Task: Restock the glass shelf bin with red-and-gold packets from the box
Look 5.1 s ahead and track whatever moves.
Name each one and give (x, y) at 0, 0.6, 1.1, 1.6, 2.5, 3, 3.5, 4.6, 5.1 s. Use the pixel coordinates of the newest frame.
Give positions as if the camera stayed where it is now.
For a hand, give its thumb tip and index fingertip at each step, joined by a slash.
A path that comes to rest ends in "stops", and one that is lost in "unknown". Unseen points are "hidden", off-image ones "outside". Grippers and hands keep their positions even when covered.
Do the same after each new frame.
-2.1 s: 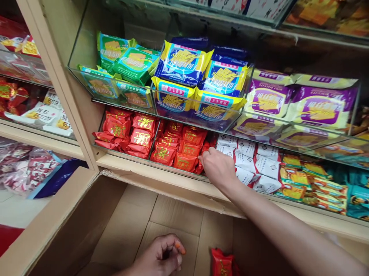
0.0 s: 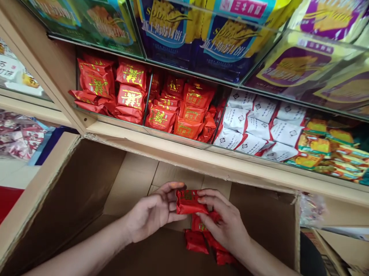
red-and-gold packet: (191, 202) (190, 218) (163, 89) (167, 90) (167, 86) stops
red-and-gold packet: (197, 242) (197, 242) (197, 242) (197, 242) (197, 242) (197, 242) (179, 223) (175, 216) (178, 216)
left hand: (176, 206)/(182, 189) (182, 224)/(185, 200) (172, 208)/(181, 197) (176, 240)/(187, 221) unknown
right hand: (203, 214)/(197, 204) (201, 226)/(197, 206) (174, 99)/(172, 87) (169, 91)/(176, 85) (182, 227)/(177, 229) unknown

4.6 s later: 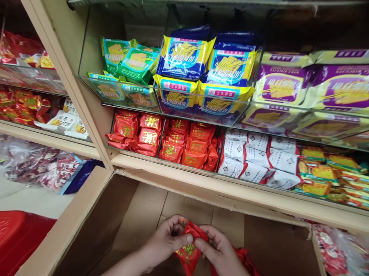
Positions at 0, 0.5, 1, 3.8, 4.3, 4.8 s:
red-and-gold packet: (190, 247) (192, 248) (193, 243) (179, 129) stops
left hand: (193, 240)/(191, 230) (192, 236)/(191, 231) (189, 226)/(189, 223) unknown
right hand: (196, 240)/(193, 235) (199, 234)/(197, 237) (198, 246)/(196, 235) (193, 238)/(183, 228) (207, 248)/(199, 244) (198, 247)/(194, 241)

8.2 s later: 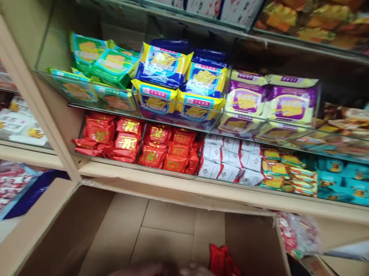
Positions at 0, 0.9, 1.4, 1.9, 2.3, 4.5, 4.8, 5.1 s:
red-and-gold packet: hidden hidden (179, 240) (178, 238) (175, 240) (160, 135) stops

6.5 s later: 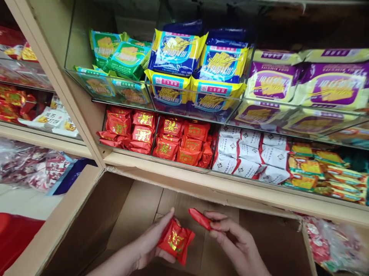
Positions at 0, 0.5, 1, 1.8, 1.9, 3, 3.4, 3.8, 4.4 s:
red-and-gold packet: (200, 219) (192, 224) (197, 238) (168, 129) stops
red-and-gold packet: (176, 241) (180, 242) (184, 255) (187, 236) (187, 236) (195, 227) (197, 250) (217, 203) (194, 132)
left hand: (174, 210)/(182, 226) (184, 224)/(187, 220) (188, 247)/(189, 237) (187, 247)/(184, 234) (188, 248)/(183, 234) (180, 219)/(184, 212) (194, 247)/(194, 244) (189, 243)/(190, 234) (192, 269)/(191, 255)
right hand: (212, 233)/(209, 233) (203, 242)/(205, 213) (203, 250)/(198, 234) (176, 136)/(168, 126) (175, 132)/(171, 125) (211, 248)/(211, 220) (207, 244)/(202, 238) (219, 215)/(220, 190) (198, 139)/(194, 136)

